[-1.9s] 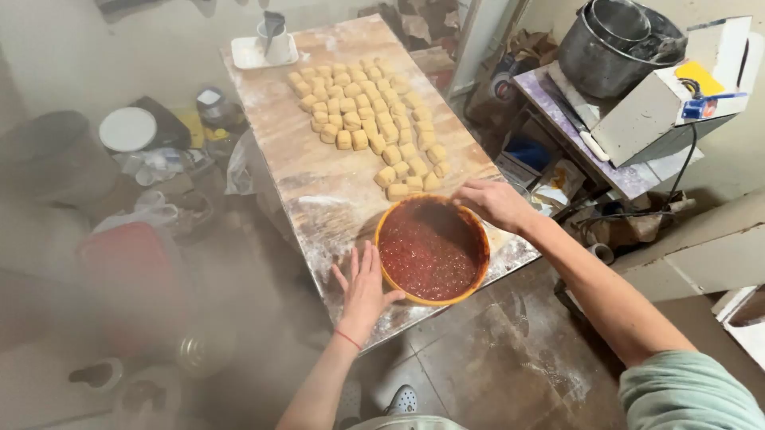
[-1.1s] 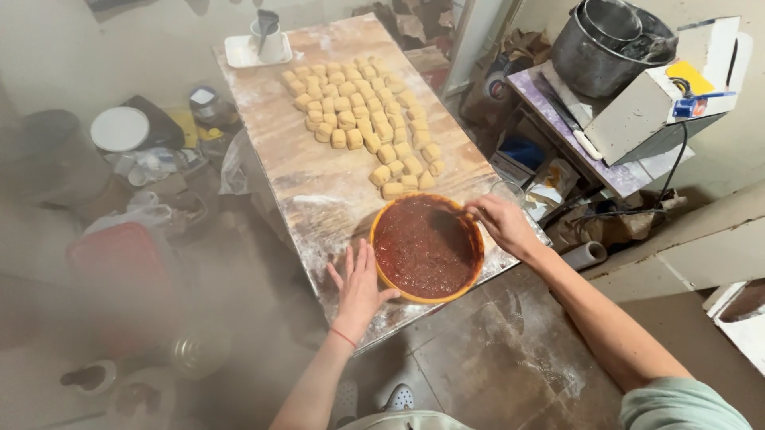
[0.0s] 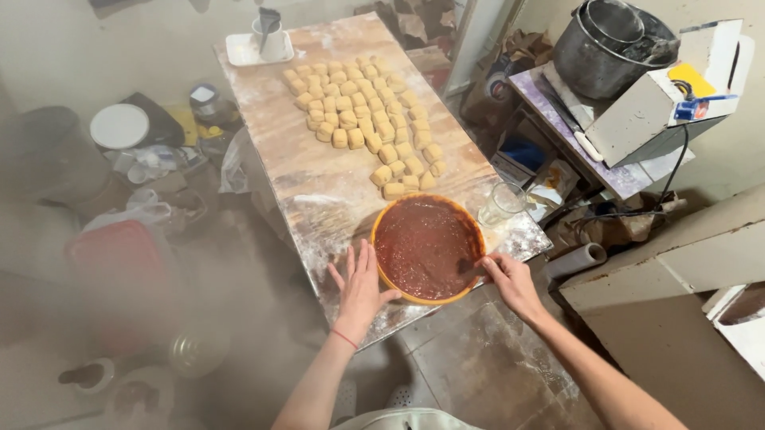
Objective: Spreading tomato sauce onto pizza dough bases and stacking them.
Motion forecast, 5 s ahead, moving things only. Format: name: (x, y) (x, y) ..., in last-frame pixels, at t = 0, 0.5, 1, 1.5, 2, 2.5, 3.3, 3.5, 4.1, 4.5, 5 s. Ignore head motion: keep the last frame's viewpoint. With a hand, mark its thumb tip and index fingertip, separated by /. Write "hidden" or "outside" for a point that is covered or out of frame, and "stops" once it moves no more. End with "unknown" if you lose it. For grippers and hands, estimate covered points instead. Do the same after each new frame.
metal spoon: (473, 266) (462, 244) (460, 238) (437, 259) (440, 228) (438, 225) (419, 211) (412, 243) (470, 236) (449, 263) (476, 227)
right hand: (485, 259)/(479, 263) (467, 246)/(463, 242) (488, 227)/(477, 230) (445, 253)/(439, 258) (446, 228)/(443, 224) (446, 222)/(442, 223) (425, 210)/(420, 205) (426, 237)/(419, 237) (479, 248)/(485, 243) (466, 257)/(464, 261) (499, 227)/(499, 223)

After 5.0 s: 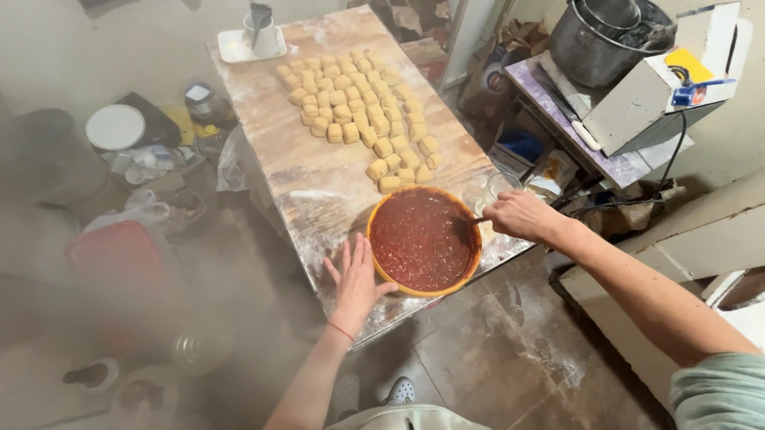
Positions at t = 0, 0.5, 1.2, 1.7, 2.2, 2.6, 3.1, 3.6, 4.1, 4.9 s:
metal spoon: (473, 221) (473, 211) (465, 223) (470, 263) (474, 248) (474, 242) (462, 256) (459, 257) (440, 256) (437, 235)
right hand: (496, 220)/(497, 217) (498, 209)/(489, 203) (487, 218)/(483, 223) (481, 254)/(486, 267) (478, 254)/(481, 253) (480, 242)/(483, 243) (468, 249)/(470, 252) (464, 251)/(465, 251) (448, 249)/(454, 260) (450, 229)/(455, 241)

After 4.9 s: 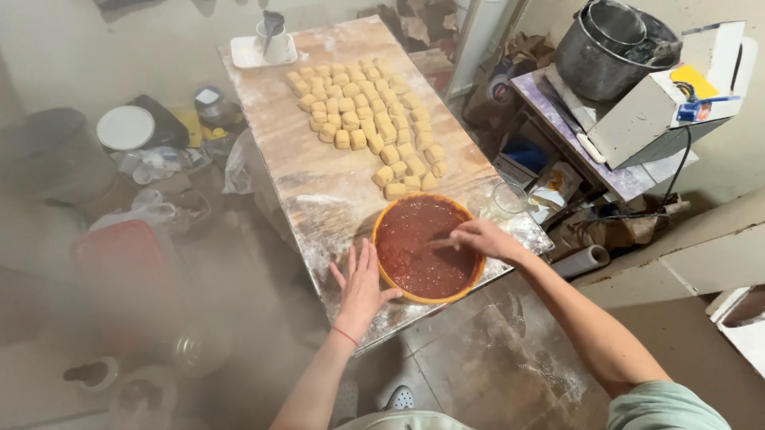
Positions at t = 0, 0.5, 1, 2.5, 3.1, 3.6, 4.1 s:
metal spoon: (440, 244) (424, 253) (443, 219) (467, 227) (468, 279) (473, 220) (471, 276)
right hand: (454, 238)/(458, 249) (427, 252)/(433, 255) (447, 219)/(452, 220) (487, 224)/(477, 222) (479, 274)/(483, 287) (494, 228)/(492, 222) (488, 271)/(489, 284)

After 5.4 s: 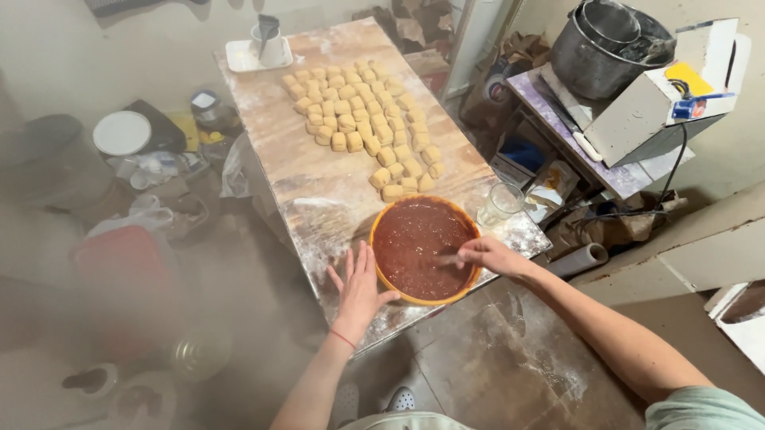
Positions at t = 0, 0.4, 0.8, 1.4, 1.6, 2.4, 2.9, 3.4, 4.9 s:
metal spoon: (447, 259) (457, 261) (443, 251) (468, 260) (462, 272) (468, 281) (457, 240) (441, 261) (436, 259)
right hand: (460, 255)/(461, 268) (468, 268)/(473, 270) (453, 251)/(456, 260) (476, 266)/(478, 269) (476, 265)/(482, 276) (476, 278)/(484, 290) (468, 248)/(473, 243) (444, 259)/(444, 262) (460, 297)/(459, 294)

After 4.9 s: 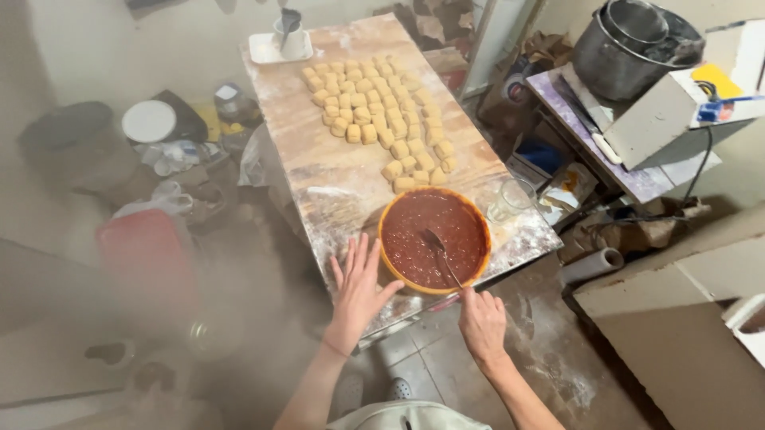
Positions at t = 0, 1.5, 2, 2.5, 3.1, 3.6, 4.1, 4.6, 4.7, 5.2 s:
metal spoon: (443, 259) (491, 200) (498, 229) (503, 253) (476, 265) (468, 272) stops
round metal pan with pizza dough: hidden outside outside outside (327, 180) (351, 230) (349, 246) (342, 242) stops
left hand: (402, 285)/(374, 239) outside outside (63, 89)/(73, 82) (264, 243)/(280, 217) (258, 254)/(289, 243) (257, 240)/(296, 238) (253, 235)/(291, 232) (254, 233)/(291, 230) (245, 232)/(285, 227)
right hand: (466, 298)/(464, 295) (475, 225)/(458, 221) unknown

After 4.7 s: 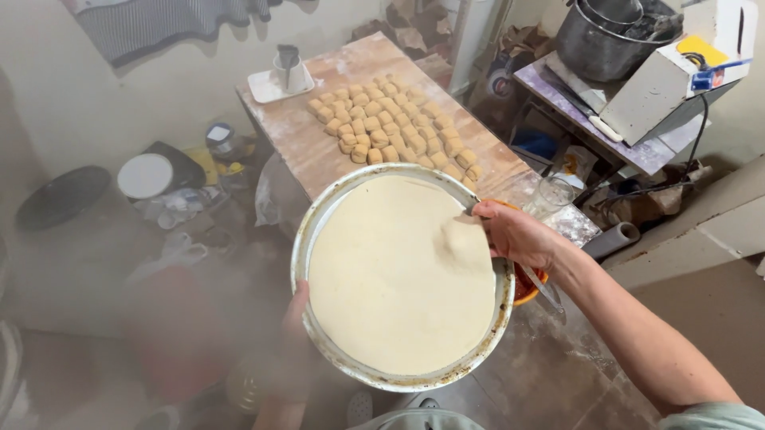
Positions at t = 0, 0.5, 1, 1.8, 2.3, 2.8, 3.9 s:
metal spoon: (539, 287) (539, 287) (539, 287) (539, 287) (512, 256) (524, 250) (513, 238)
round metal pan with pizza dough: (402, 277) (394, 279) (433, 298) (416, 284) (360, 259) (338, 256) (363, 261)
left hand: (302, 281)/(333, 268) (293, 281)/(326, 266) (324, 275)/(359, 265) (316, 276)/(349, 267) (328, 285)/(359, 276) (282, 342)/(314, 323) (323, 285)/(345, 268)
right hand: (476, 209)/(463, 215) (464, 230)/(462, 200) (397, 305)/(362, 256) (499, 223)/(505, 179) (523, 276)/(537, 269) (551, 277)/(550, 264) (543, 249)/(518, 234)

